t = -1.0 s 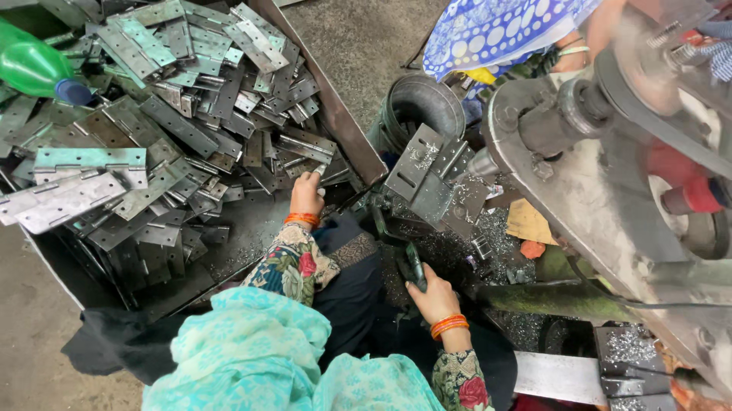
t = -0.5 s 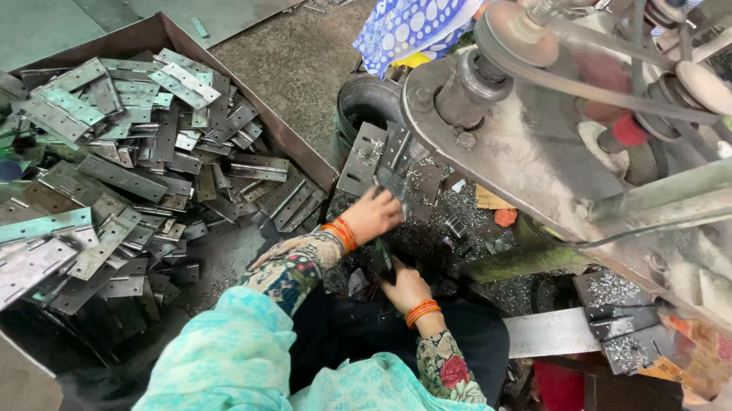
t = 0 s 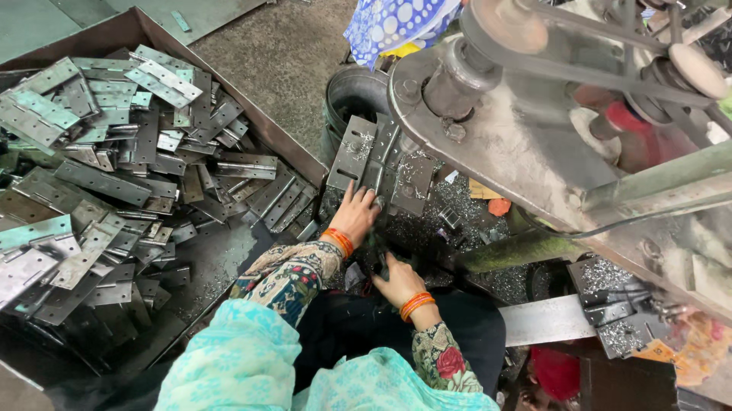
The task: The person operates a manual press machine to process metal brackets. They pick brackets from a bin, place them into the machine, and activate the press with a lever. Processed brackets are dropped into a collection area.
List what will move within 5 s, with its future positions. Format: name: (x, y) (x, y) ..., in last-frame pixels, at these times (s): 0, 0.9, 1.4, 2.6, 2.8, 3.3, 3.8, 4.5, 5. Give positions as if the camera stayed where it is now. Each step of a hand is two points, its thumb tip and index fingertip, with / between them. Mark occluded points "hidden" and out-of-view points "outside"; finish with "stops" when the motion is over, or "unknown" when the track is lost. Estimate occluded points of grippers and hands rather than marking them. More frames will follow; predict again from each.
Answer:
steel butt hinge: (380, 178) (383, 167) (383, 162) (381, 152) (376, 183) (377, 192) (396, 197) (384, 177) (384, 172)
dark machine lever handle: (381, 261) (381, 264) (381, 260) (378, 261) (380, 259) (387, 251) (389, 282) (383, 264) (382, 271)
left hand: (368, 221)/(376, 207) (374, 198)/(371, 193) (374, 192)/(373, 188) (371, 195)/(368, 188) (363, 222)/(360, 218) (369, 214)/(368, 205) (363, 190)/(355, 174) (368, 209)/(370, 195) (374, 205)/(368, 194)
right hand: (371, 277)/(385, 253) (378, 286)/(390, 265) (376, 278)/(388, 259) (374, 279)/(382, 264) (375, 273)/(381, 258) (382, 260)/(396, 242) (419, 223)/(425, 206) (379, 283)/(394, 252) (375, 288)/(389, 260)

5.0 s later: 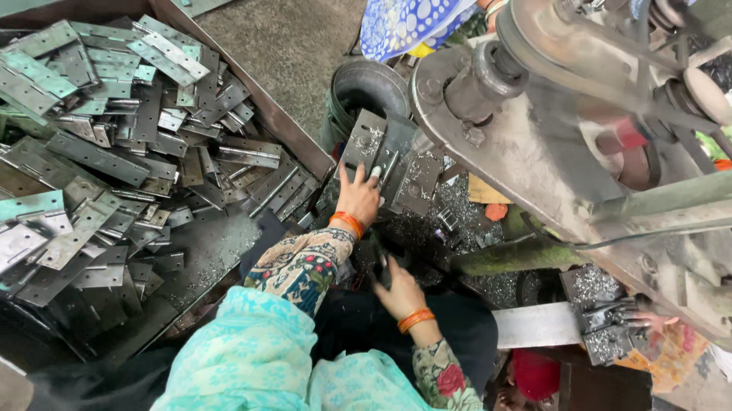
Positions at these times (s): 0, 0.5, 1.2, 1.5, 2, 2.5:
steel butt hinge: (390, 168) (391, 165) (395, 160) (398, 149) hidden hidden
dark machine lever handle: (382, 267) (374, 281) (376, 277) (369, 287) (384, 261) (382, 258)
left hand: (378, 201)/(373, 189) (378, 192)/(376, 186) (385, 196)/(378, 186) (386, 185)/(380, 177) (306, 191)/(304, 175) (279, 210)/(275, 197)
right hand: (375, 285)/(390, 257) (366, 299)/(384, 267) (370, 291)/(384, 261) (358, 299)/(376, 270) (383, 280)/(393, 257) (379, 276)/(392, 251)

